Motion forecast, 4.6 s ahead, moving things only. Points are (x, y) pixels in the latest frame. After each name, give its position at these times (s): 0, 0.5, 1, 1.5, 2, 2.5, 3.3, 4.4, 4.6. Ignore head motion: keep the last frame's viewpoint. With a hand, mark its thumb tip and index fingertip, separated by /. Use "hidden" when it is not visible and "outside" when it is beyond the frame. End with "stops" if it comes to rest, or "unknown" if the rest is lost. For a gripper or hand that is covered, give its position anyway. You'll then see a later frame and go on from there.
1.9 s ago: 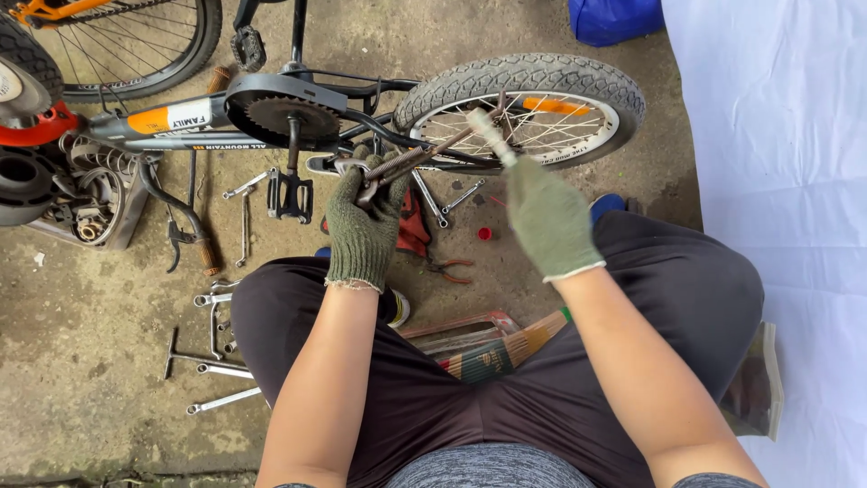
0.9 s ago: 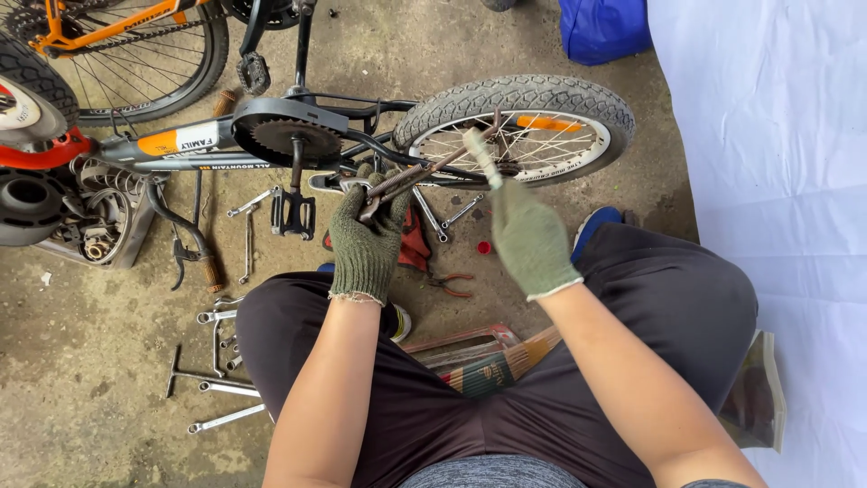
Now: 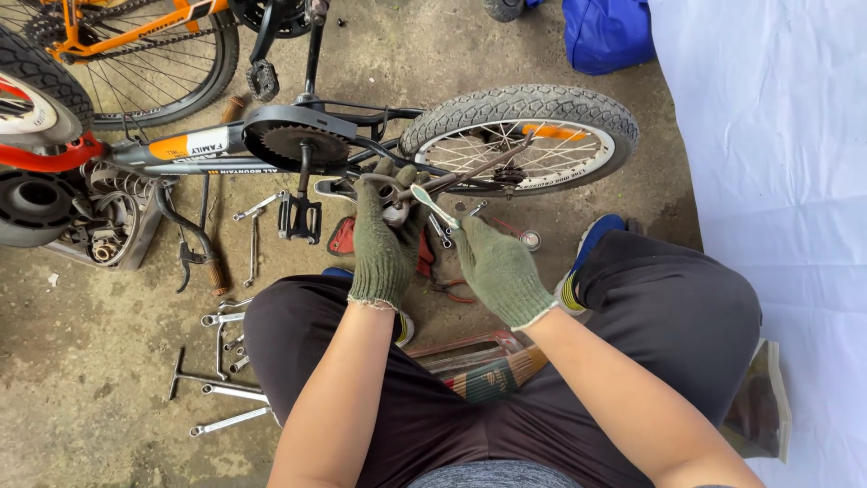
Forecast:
white and green toothbrush: (439, 211) (436, 209) (450, 205) (439, 212) (451, 202) (446, 204) (506, 171) (513, 162) (492, 174)
left hand: (359, 187)/(380, 173) (386, 200)/(393, 172) (371, 188)/(377, 170) (374, 185)/(374, 178) (379, 191)/(383, 174) (367, 189)/(376, 175) (362, 191)/(373, 174) (372, 192)/(381, 181) (371, 194)/(378, 186)
right hand: (463, 232)/(469, 227) (448, 239)/(455, 232) (462, 228)/(470, 226) (457, 236)/(462, 230) (459, 230)/(469, 229) (460, 226)/(463, 229) (502, 199)/(507, 209) (522, 186)/(519, 176) (506, 192)/(507, 178)

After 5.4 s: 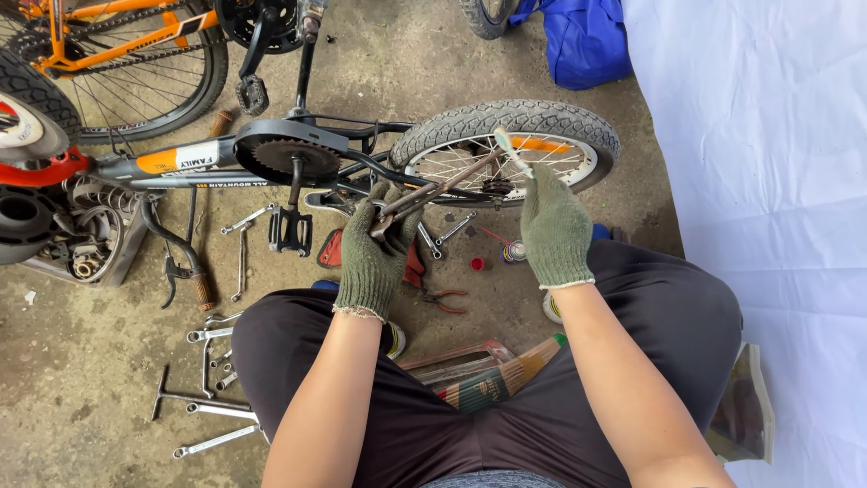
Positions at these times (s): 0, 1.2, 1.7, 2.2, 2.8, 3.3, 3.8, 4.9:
white and green toothbrush: (519, 161) (507, 187) (487, 203) (491, 206) (463, 219) (455, 217) (488, 220) (491, 245)
rusty metal kickstand: (433, 191) (444, 200) (445, 208) (450, 212) (446, 226) (445, 233) hidden (364, 230)
left hand: (364, 202)/(375, 191) (418, 216)/(416, 192) (435, 241)/(438, 216) (441, 240)/(448, 219) (448, 243)/(455, 223) (446, 247)/(459, 227) (400, 221)/(401, 205) (361, 233)/(353, 216)
right hand: (529, 179)/(541, 169) (522, 212)/(521, 203) (500, 235)/(491, 209) (498, 231)/(499, 219) (477, 243)/(479, 232) (473, 245)/(472, 242) (507, 239)/(512, 235) (507, 257)/(516, 254)

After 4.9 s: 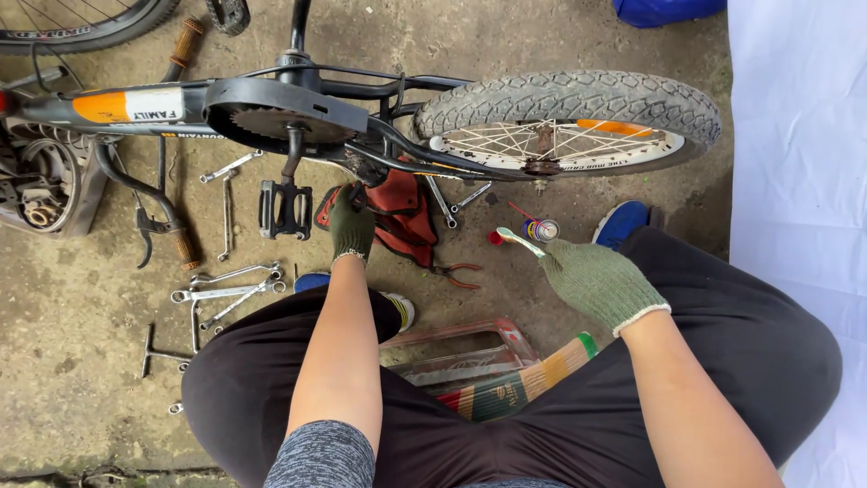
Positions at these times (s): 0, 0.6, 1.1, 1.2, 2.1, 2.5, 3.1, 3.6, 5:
white and green toothbrush: (526, 244) (517, 250) (526, 252) (527, 248) (526, 228) (516, 222) (521, 226) (514, 229) (574, 196)
rusty metal kickstand: (368, 206) (361, 221) (360, 236) stops
left hand: (364, 206)/(354, 184) (362, 217)/(355, 212) (425, 225)/(420, 211) (444, 224)/(439, 214) (422, 235)/(417, 233) (440, 221)/(438, 216) (438, 208)/(436, 209) (443, 207)/(438, 210) (491, 216)/(494, 191)
right hand: (546, 263)/(554, 257) (529, 271)/(535, 264) (540, 271)/(549, 271) (538, 269)/(545, 268) (546, 247)/(555, 246) (534, 241)/(539, 236) (541, 245)/(545, 240) (534, 249)/(538, 243) (569, 248)/(557, 218)

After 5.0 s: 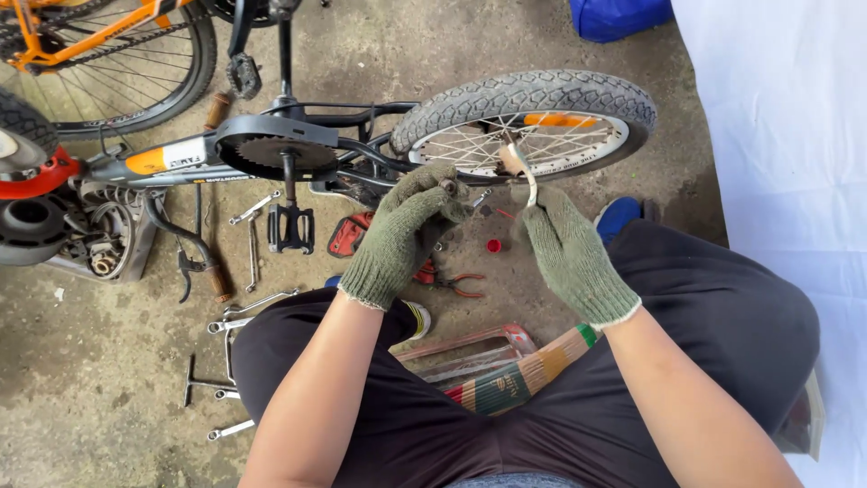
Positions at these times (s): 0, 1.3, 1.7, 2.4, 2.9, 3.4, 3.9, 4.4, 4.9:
white and green toothbrush: (527, 171) (515, 224) (506, 216) (532, 140) (520, 138) (491, 151) (500, 150) (517, 152) (528, 146)
spray can with red straw: hidden (523, 238) (508, 248) (487, 200) (461, 184) (448, 203) (444, 205) (440, 207) (423, 202)
left hand: (449, 188)/(453, 171) (447, 179)/(446, 166) (440, 189)/(441, 179) (491, 232)/(473, 165) (470, 198)/(432, 139) (455, 185)/(416, 144) (442, 178)/(409, 130) (456, 179)/(410, 134) (435, 175)/(387, 123)
right hand: (528, 215)/(517, 193) (526, 241)/(533, 230) (517, 258)/(527, 231) (484, 211)/(498, 183) (471, 185)/(488, 152) (460, 194)/(470, 188) (485, 184)/(486, 163) (509, 181)/(500, 162) (521, 175)/(520, 148)

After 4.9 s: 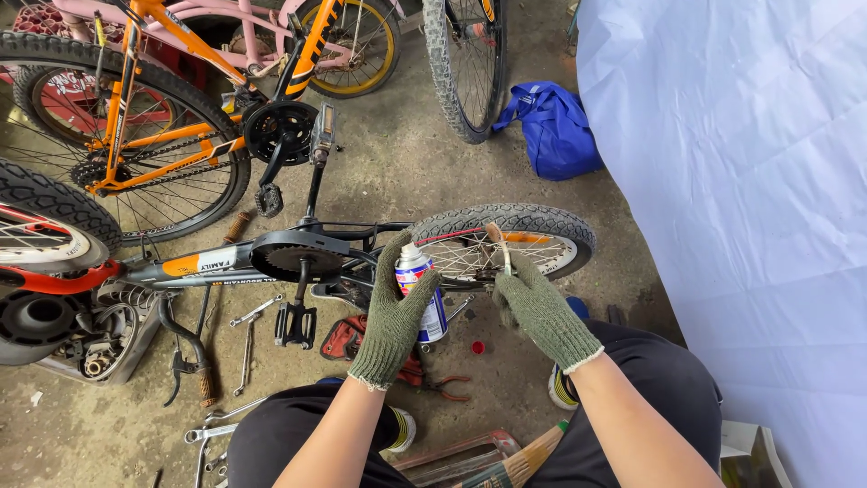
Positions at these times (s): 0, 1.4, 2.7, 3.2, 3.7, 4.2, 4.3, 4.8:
white and green toothbrush: (505, 253) (486, 255) (485, 259) (484, 259) (484, 259) (508, 242) (515, 236) (480, 269)
spray can with red straw: (423, 294) (416, 296) (412, 293) (410, 293) (408, 292) (419, 299) (433, 306) (475, 302)
left hand: (434, 273)/(397, 233) (444, 284)/(405, 240) (437, 276)/(403, 239) (434, 274)/(398, 238) (431, 272)/(393, 236) (441, 277)/(410, 238) (456, 290)/(429, 246) (499, 325)/(469, 266)
right hand: (501, 275)/(500, 254) (487, 281)/(485, 262) (489, 276)/(483, 271) (489, 274)/(483, 269) (489, 278)/(486, 267) (501, 260)/(497, 251) (496, 260)/(501, 248) (463, 309)/(477, 285)

